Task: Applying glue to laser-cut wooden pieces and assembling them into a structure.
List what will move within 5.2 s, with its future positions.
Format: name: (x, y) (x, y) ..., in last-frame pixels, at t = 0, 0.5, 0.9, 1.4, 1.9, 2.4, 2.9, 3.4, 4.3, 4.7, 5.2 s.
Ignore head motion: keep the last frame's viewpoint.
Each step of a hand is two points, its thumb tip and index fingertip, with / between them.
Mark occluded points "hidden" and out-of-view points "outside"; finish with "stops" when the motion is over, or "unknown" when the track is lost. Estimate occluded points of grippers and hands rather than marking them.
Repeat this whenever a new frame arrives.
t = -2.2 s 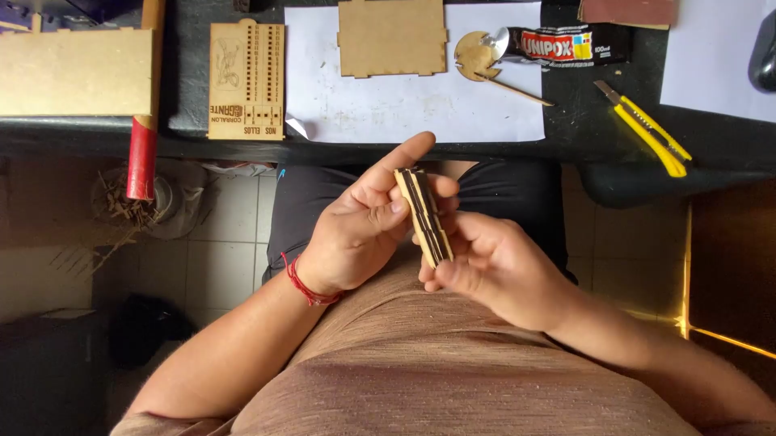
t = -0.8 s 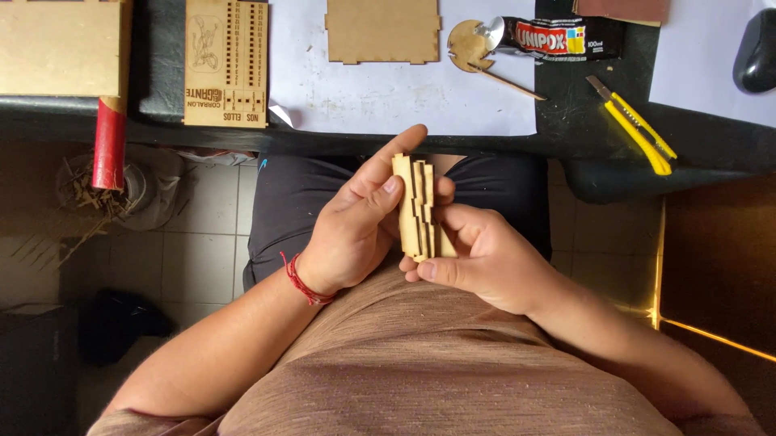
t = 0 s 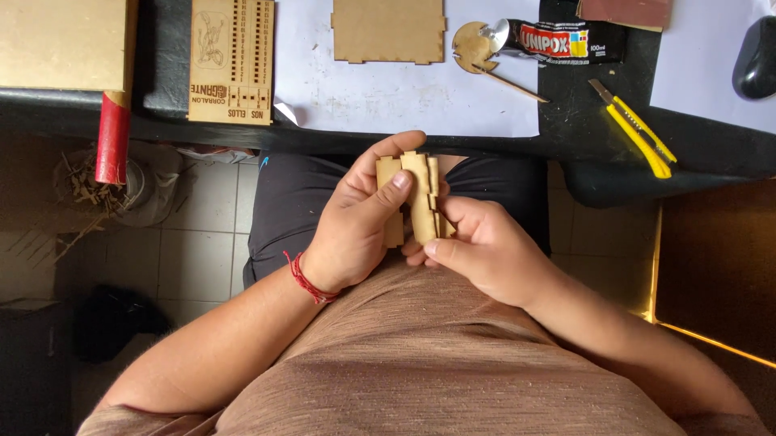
stack of notched wooden strips: (412, 200) (393, 189) (399, 181) (393, 191) (400, 206) (392, 226) (385, 256) (389, 263) stops
notched wooden strip: hidden (433, 182) (429, 175) (425, 180) (443, 172) (413, 178) (426, 224) (440, 255) (443, 254) (449, 261) (443, 254)
yellow utility knife: (635, 130) (635, 130) (635, 130) (635, 130) (635, 130) (621, 114) (493, 213) (485, 217) (479, 245) (491, 231) (476, 244)
left hand: (407, 177)/(421, 139) (388, 170)/(399, 130) (373, 156)/(406, 119) (410, 186)/(411, 169) (430, 189)/(429, 194) (408, 174)/(413, 189) (420, 228)/(428, 216) (433, 258)/(434, 251) (438, 258)/(438, 253) (442, 265)/(443, 257) (437, 259)/(438, 254)
right hand: (424, 245)/(414, 238) (434, 215)/(427, 208) (423, 207)/(422, 222) (406, 218)/(445, 234) (434, 215)/(471, 243) (610, 126)/(615, 105) (468, 327)/(461, 180) (454, 343)/(455, 191) (440, 337)/(464, 246) (455, 342)/(463, 200) (439, 336)/(451, 243)

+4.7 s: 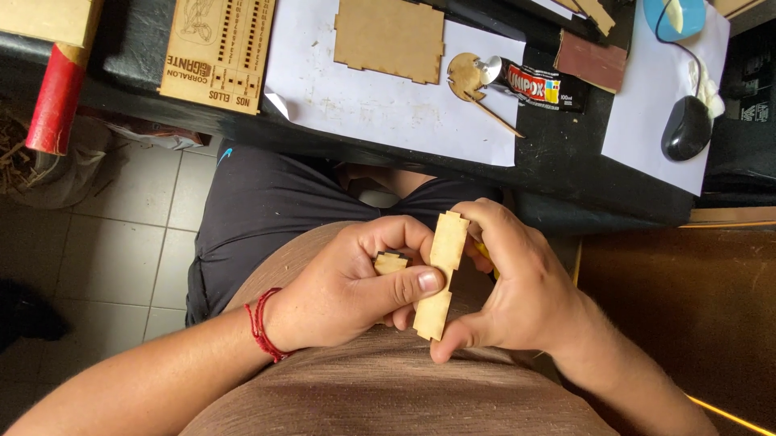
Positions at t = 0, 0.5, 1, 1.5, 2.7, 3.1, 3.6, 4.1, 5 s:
stack of notched wooden strips: (389, 272) (388, 271) (379, 274) (378, 266) (371, 290) (377, 288) (387, 282) (403, 279) (419, 273)
notched wooden strip: (441, 276) (438, 269) (429, 251) (427, 242) (412, 252) (450, 234) (485, 231) (456, 279) (431, 278)
yellow utility knife: (483, 251) (471, 262) hidden hidden (509, 254) (514, 236) (538, 238) (527, 247) (488, 263)
left hand: (439, 280)/(436, 272) (434, 274)/(431, 269) (425, 251)/(418, 254) (424, 243)/(416, 247) (404, 245)/(433, 259) (410, 249)/(437, 265) (385, 211)/(455, 204) (384, 264)/(458, 206) (414, 306)/(440, 192)
right hand: (442, 359)/(456, 218) (433, 352)/(443, 259) (419, 337)/(447, 277) (416, 321)/(444, 291) (463, 247)/(472, 182) (492, 184)/(498, 208) (542, 205)/(535, 199) (491, 257)/(476, 251) (453, 258)/(445, 253)

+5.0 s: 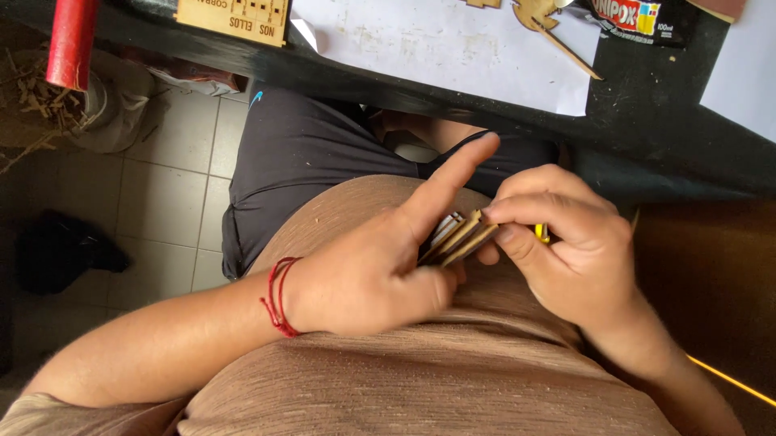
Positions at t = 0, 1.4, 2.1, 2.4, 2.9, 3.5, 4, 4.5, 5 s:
stack of notched wooden strips: (456, 239) (487, 223) (470, 185) (475, 188) (493, 210) (486, 226) (481, 178) (497, 91) outside
yellow utility knife: (542, 231) (543, 245) (612, 235) (579, 218) (558, 203) (554, 237) (552, 191) (572, 111) (616, 90)
left hand: (448, 276)/(490, 141) (462, 260)/(504, 214) (458, 224)/(479, 233) (459, 239)/(483, 239) (462, 266)/(512, 240) (461, 278)/(484, 271) (479, 214)/(481, 196) (474, 128)/(494, 68) (448, 27)/outside
right hand: (498, 223)/(489, 217) (509, 226)/(518, 172) (558, 203)/(585, 147) (462, 295)/(457, 302) (459, 289)/(461, 286) (490, 219)/(497, 179) (486, 180)/(483, 143) (510, 90)/(513, 60) (573, 86)/outside

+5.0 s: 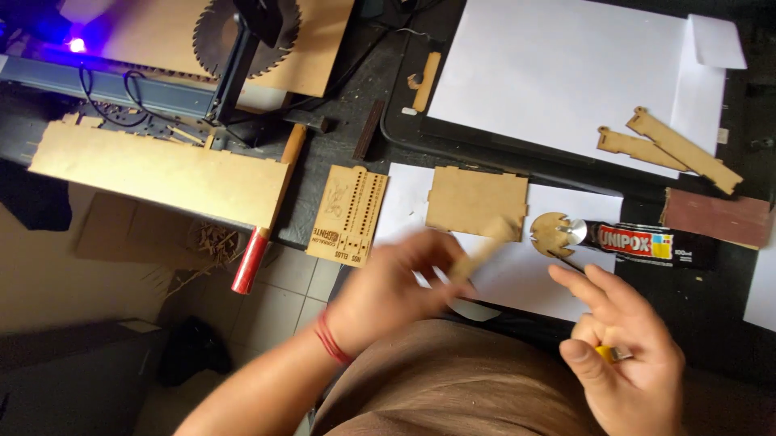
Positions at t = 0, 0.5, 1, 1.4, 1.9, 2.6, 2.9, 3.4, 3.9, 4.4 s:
stack of notched wooden strips: (483, 249) (400, 138) (440, 136) (462, 122) stops
notched wooden strip: (427, 81) (427, 81) (427, 81) (427, 81) (427, 81) (402, 93) (443, 115) (465, 114) stops
yellow utility knife: (609, 354) (642, 384) (644, 387) (658, 394) (665, 389) (645, 391) (644, 403) (669, 433) (731, 360) outside
left hand: (474, 294)/(459, 272) (385, 165)/(372, 172) (412, 137)/(410, 138) (436, 134)/(452, 109) (418, 122)/(436, 40) (381, 143)/(407, 41) (422, 165)/(449, 64) (452, 155)/(463, 75) (415, 171)/(411, 73) (493, 246)/(499, 186)
right hand: (571, 346)/(594, 268) (611, 347)/(602, 318) (605, 355)/(597, 325) (615, 362)/(607, 332) (616, 358)/(609, 327) (605, 358)/(598, 328) (598, 370)/(589, 341) (620, 395)/(608, 363) (771, 350)/(772, 322) (752, 271)/(760, 254)

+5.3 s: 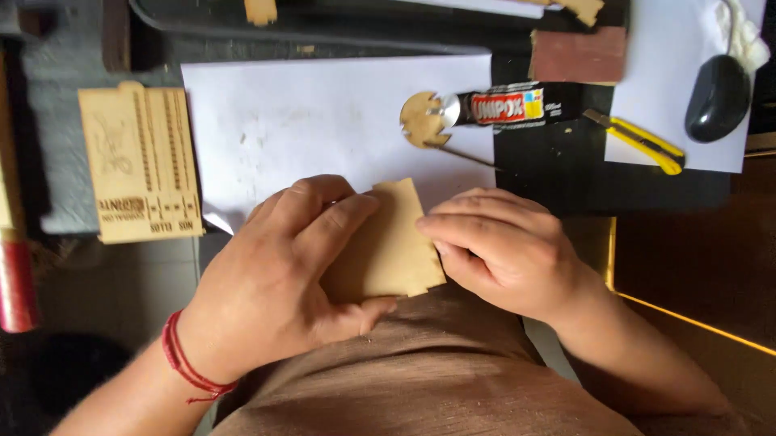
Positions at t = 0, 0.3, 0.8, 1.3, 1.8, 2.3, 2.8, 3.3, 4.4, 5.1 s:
yellow utility knife: (638, 140) (638, 140) (638, 140) (641, 153) outside outside outside outside outside outside
rectangular tabbed wooden panel: (378, 242) (391, 267) (373, 330) (366, 380) outside outside outside outside stops
left hand: (394, 305)/(373, 194) (407, 332)/(391, 224) (326, 334)/(410, 295) (325, 384)/(304, 378) outside outside outside outside outside outside
right hand: (431, 227)/(425, 225) (459, 244)/(449, 250) (593, 135)/(610, 92) (645, 145)/(646, 122) outside/(427, 416) outside outside outside outside outside

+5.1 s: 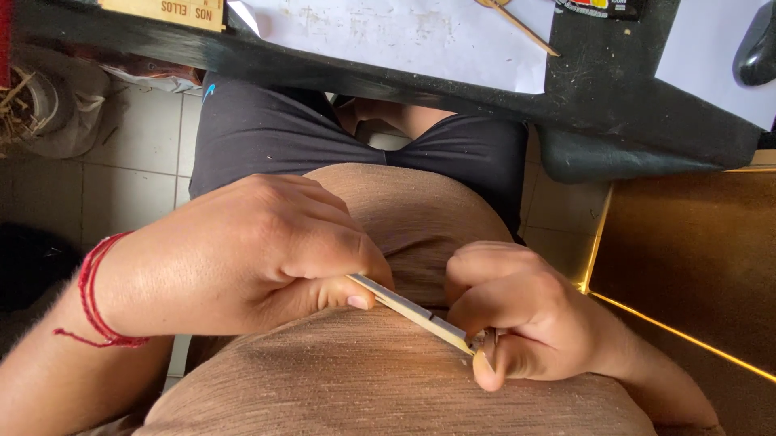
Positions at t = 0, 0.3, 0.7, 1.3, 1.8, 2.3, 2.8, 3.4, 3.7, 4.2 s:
yellow utility knife: (487, 342) (506, 320) (505, 270) (529, 247) (511, 253) (492, 259) (554, 250) (621, 73) (610, 55) (706, 25)
rectangular tabbed wooden panel: (410, 314) (409, 310) (402, 240) (404, 222) (401, 224) (396, 218) (397, 193) outside outside outside
left hand: (365, 301)/(380, 302) (367, 300)/(388, 297) (372, 237)/(371, 233) (378, 218)/(392, 206) (371, 216)/(391, 200) (365, 214)/(384, 195) (339, 216)/(366, 158) outside (342, 9)/outside outside
right hand: (491, 374)/(465, 343) (507, 399)/(450, 302) (452, 318)/(470, 249) (475, 322)/(496, 234) (462, 301)/(454, 233) (467, 305)/(463, 258) (500, 238)/(520, 260) (641, 63)/(616, 56) (618, 48)/(613, 45) outside

